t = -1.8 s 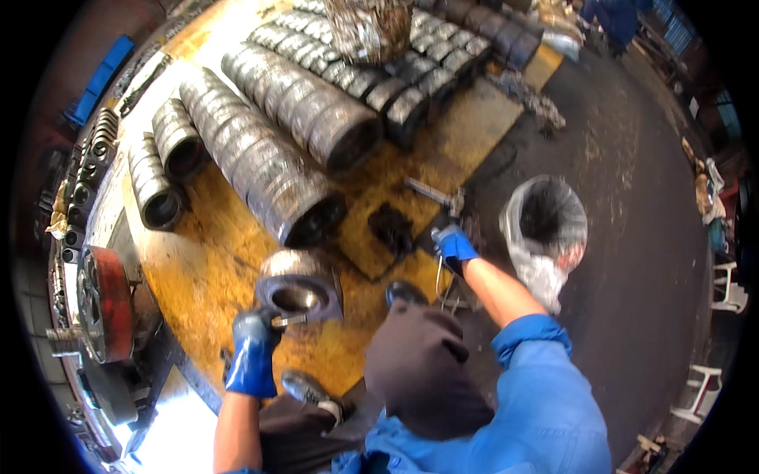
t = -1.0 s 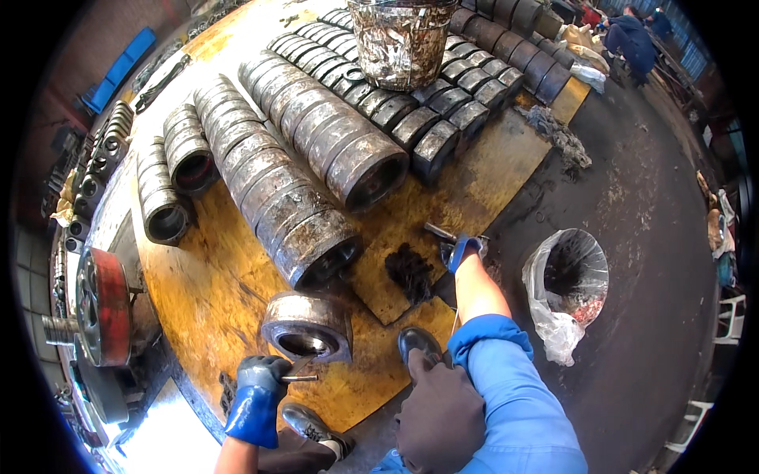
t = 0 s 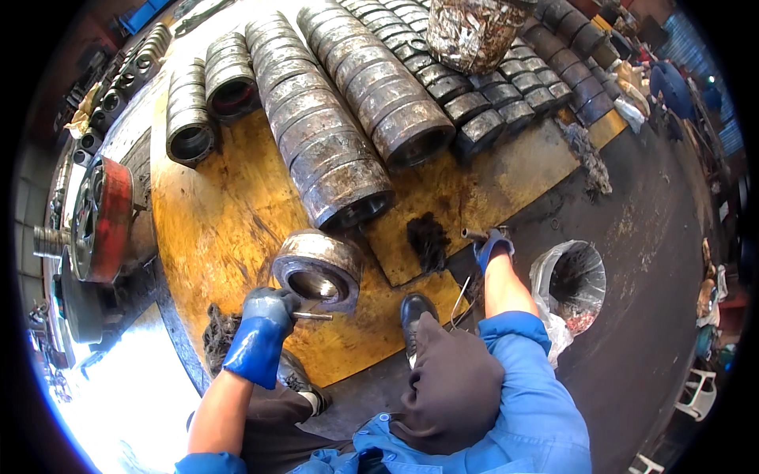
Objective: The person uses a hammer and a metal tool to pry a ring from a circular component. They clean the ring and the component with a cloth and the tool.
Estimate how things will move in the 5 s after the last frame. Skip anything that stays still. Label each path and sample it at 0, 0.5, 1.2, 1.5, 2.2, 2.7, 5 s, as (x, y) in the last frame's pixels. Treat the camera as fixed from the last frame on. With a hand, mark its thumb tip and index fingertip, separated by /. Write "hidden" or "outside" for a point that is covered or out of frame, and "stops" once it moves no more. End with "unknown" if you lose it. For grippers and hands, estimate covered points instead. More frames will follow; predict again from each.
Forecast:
metal hammer: (484, 235) (520, 184) (351, 268) (338, 271) (342, 257) (352, 256) (337, 271)
thin metal punch rod: (307, 315) (325, 292) (309, 297) (310, 296) (314, 295) (321, 290) (319, 287)
left hand: (289, 314)/(294, 310) (306, 296)/(303, 293) (294, 309)/(294, 294) (298, 314)/(294, 291) (296, 305)/(291, 291) (298, 300)/(293, 287) (297, 295)/(292, 281)
right hand: (495, 228)/(493, 230) (517, 180)/(512, 184) (333, 326)/(340, 320) (331, 329)/(336, 321) (315, 322)/(320, 320) (318, 317)/(323, 321) (335, 324)/(333, 317)

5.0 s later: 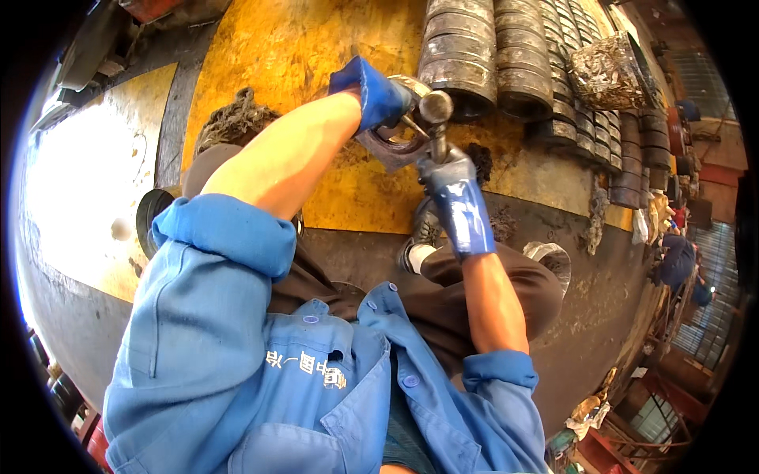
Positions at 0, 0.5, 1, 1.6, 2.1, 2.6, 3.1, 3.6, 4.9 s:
metal hammer: (436, 123) (434, 133) (513, 167) (523, 210) stops
thin metal punch rod: (412, 124) (408, 131) (404, 138) (402, 160) (441, 163) (486, 167) (538, 189) (477, 179) (439, 148)
round metal bearing housing: (397, 126) (397, 126) (397, 126) (397, 126) (397, 126) (401, 122) (406, 120) (408, 115) (392, 145)
flat metal scraper blade: hidden hidden hidden hidden hidden (452, 145) (502, 153) (452, 154) (395, 140)
left hand: (388, 117)/(387, 104) (395, 129)/(394, 116) (375, 138)/(380, 134) (373, 151)/(377, 148) (383, 172)/(384, 162) (368, 129)/(367, 123) (395, 112)/(395, 117) (423, 132)/(420, 118) (337, 151)/(359, 147)
right hand: (426, 157)/(427, 151) (420, 165)/(424, 161) (513, 160)/(511, 162) (511, 177)/(521, 166) (389, 184)/(394, 174) (480, 164)/(471, 155) (526, 173)/(517, 176) (469, 165)/(463, 165) (426, 151)/(416, 154)

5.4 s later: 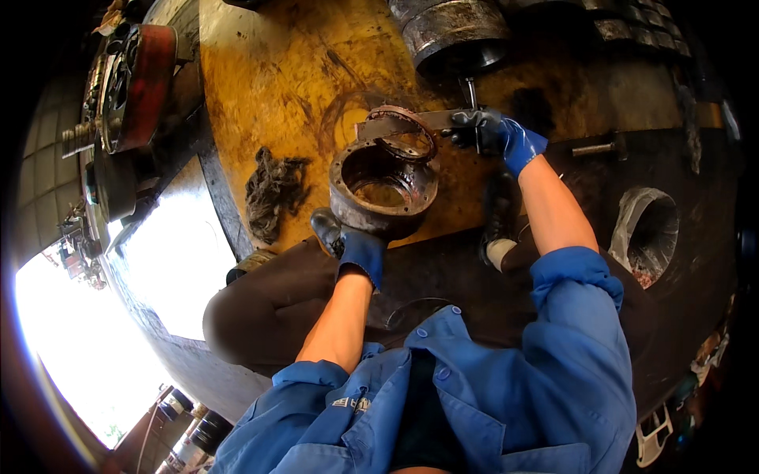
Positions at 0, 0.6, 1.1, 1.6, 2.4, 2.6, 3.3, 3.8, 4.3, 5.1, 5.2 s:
thin metal punch rod: (476, 114) (488, 95) (482, 83) (481, 68) (494, 131) (464, 129) (620, 129) (596, 100) (504, 95) (511, 102) (519, 105)
round metal bearing housing: (383, 186) (372, 176) (347, 162) stops
flat metal scraper blade: (409, 123) (407, 88) (388, 71) (338, 56) (204, 42) (210, 91) (336, 51) outside (338, 36) (359, 36) (371, 34)
greasy metal ring: (400, 134) (430, 92) (417, 76) (364, 65) (140, 52) (132, 48) (186, 126) (181, 75) (206, 64) (250, 67) (257, 63)
left hand: (338, 216)/(359, 197) (334, 198)/(342, 191) (348, 151)/(327, 152) (393, 117)/(366, 112) (157, 93)/(165, 75) (142, 105)/(149, 81) (157, 192)/(189, 178) (180, 118)/(199, 104) (201, 113)/(219, 101) (241, 107)/(254, 104) (243, 109)/(255, 105)
right hand: (456, 115)/(449, 121) (467, 90)/(458, 95) (456, 74)/(451, 74) (424, 55)/(412, 52) (435, 49)/(375, 87) (375, 81)/(358, 118) (545, 20)/(506, 75) (567, 18)/(521, 34) (455, 29)/(430, 65) (459, 55)/(443, 65) (454, 58)/(441, 66)

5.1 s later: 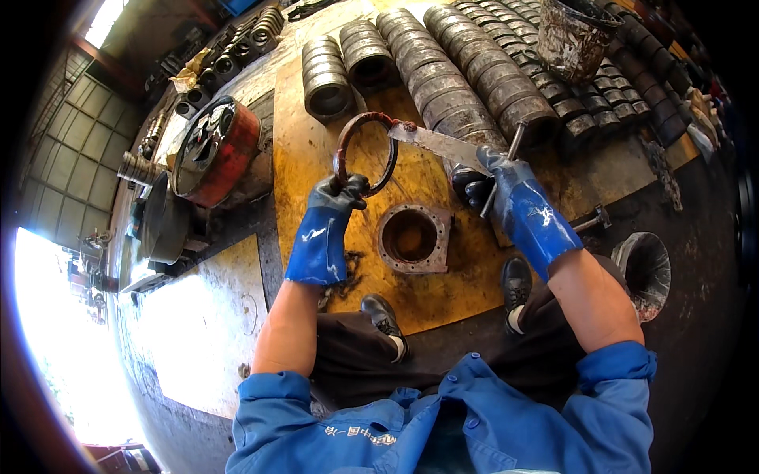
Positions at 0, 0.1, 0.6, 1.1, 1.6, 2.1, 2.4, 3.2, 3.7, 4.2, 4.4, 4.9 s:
thin metal punch rod: (503, 171) (506, 171) (487, 169) (518, 172) (501, 173) (521, 149) (518, 158) (503, 181) (507, 179) (501, 187) (507, 183) (528, 169)
flat metal scraper blade: (439, 145) (444, 144) (410, 158) (453, 145) (426, 152) (440, 148) (438, 163) (419, 182) (419, 179) (415, 187) (415, 178) (450, 139)
greasy metal ring: (366, 155) (371, 154) (373, 168) (368, 146) (372, 168) (351, 152) (343, 147) (341, 141) (349, 139) (368, 144) (367, 143) (341, 144)
left hand: (358, 177)/(361, 180) (359, 179)/(363, 181) (364, 187)/(365, 191) (348, 174)/(354, 172) (359, 191)/(360, 191) (335, 175)/(343, 175) (325, 170)/(338, 171) (332, 171)/(345, 169) (339, 175)/(349, 170) (360, 180)/(364, 168) (342, 169)/(358, 164) (311, 165)/(332, 158)
right hand: (480, 151)/(473, 160) (478, 153)/(472, 160) (454, 176)/(455, 170) (478, 170)/(469, 166) (469, 174)/(461, 172) (487, 156)/(486, 157) (483, 157)/(480, 169) (477, 180)/(468, 181) (474, 174)/(466, 178) (476, 172)/(466, 180) (483, 166)/(472, 175) (510, 143)/(503, 154)

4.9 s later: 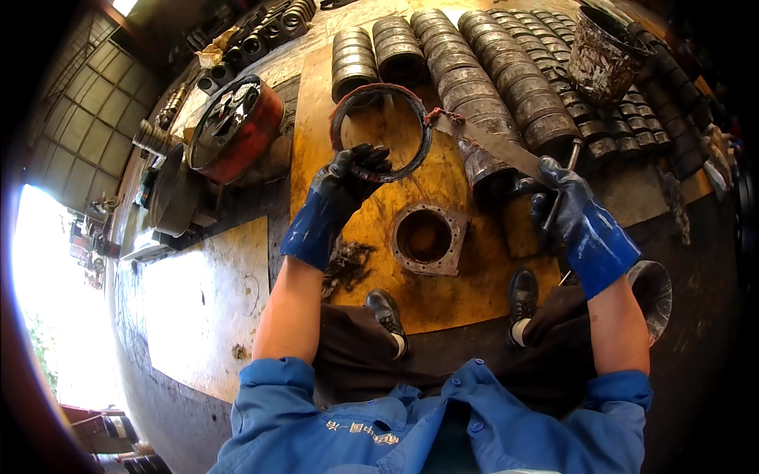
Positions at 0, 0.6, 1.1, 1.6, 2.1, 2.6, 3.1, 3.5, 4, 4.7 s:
thin metal punch rod: (562, 185) (566, 187) (540, 191) (590, 174) (701, 300) (627, 373) (603, 405) (601, 404) (625, 418) (589, 355)
flat metal scraper blade: (491, 143) (494, 131) (463, 155) (506, 95) (696, 230) (640, 345) (617, 379) (619, 374) (642, 375) (594, 322)
greasy metal ring: (381, 133) (414, 164) (430, 181) (407, 168) (391, 165) (409, 175) (400, 175) (405, 177) (392, 177) (365, 175)
left hand: (347, 149)/(369, 145) (378, 169)/(395, 174) (406, 179)/(414, 186) (388, 164)/(395, 166) (378, 162)/(387, 164) (387, 165)/(392, 169) (384, 167)/(388, 170) (389, 169)/(391, 173) (377, 170)/(383, 174) (330, 173)/(344, 173)
right hand: (548, 157)/(539, 167) (549, 155)/(538, 160) (521, 179)/(511, 176) (581, 143)/(558, 143) (707, 282)/(696, 273) (630, 363)/(633, 360) (610, 401)/(615, 388) (611, 399)/(618, 383) (634, 406)/(638, 400) (593, 337)/(584, 336)

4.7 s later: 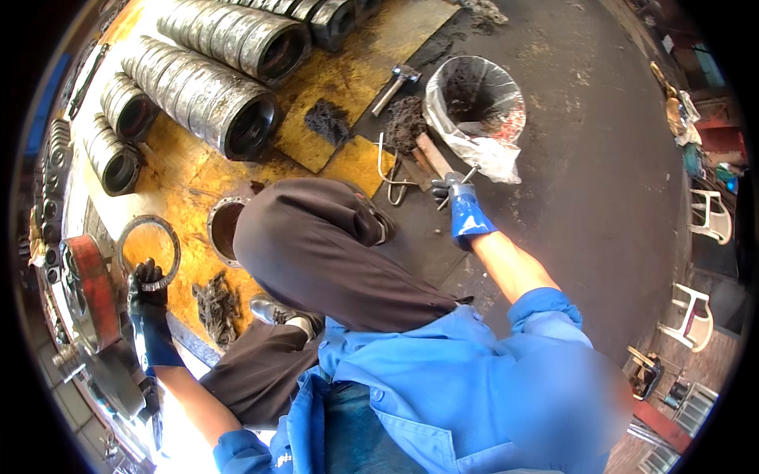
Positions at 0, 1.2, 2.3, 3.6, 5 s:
thin metal punch rod: (458, 187) (334, 26) (223, 133) (201, 170) (193, 180)
flat metal scraper blade: (434, 158) (239, 12) (147, 156) (130, 201) (142, 179)
greasy metal ring: (149, 251) (133, 201) (116, 211) (144, 207) (127, 224)
left hand: (131, 279)/(139, 268) (124, 230)/(133, 215) (111, 245)/(121, 228) (136, 232)/(148, 218) (113, 217)/(121, 228)
right hand: (446, 171)/(437, 176) (300, 12)/(283, 25) (186, 127)/(191, 143) (168, 177)/(173, 187) (188, 176)/(171, 171)

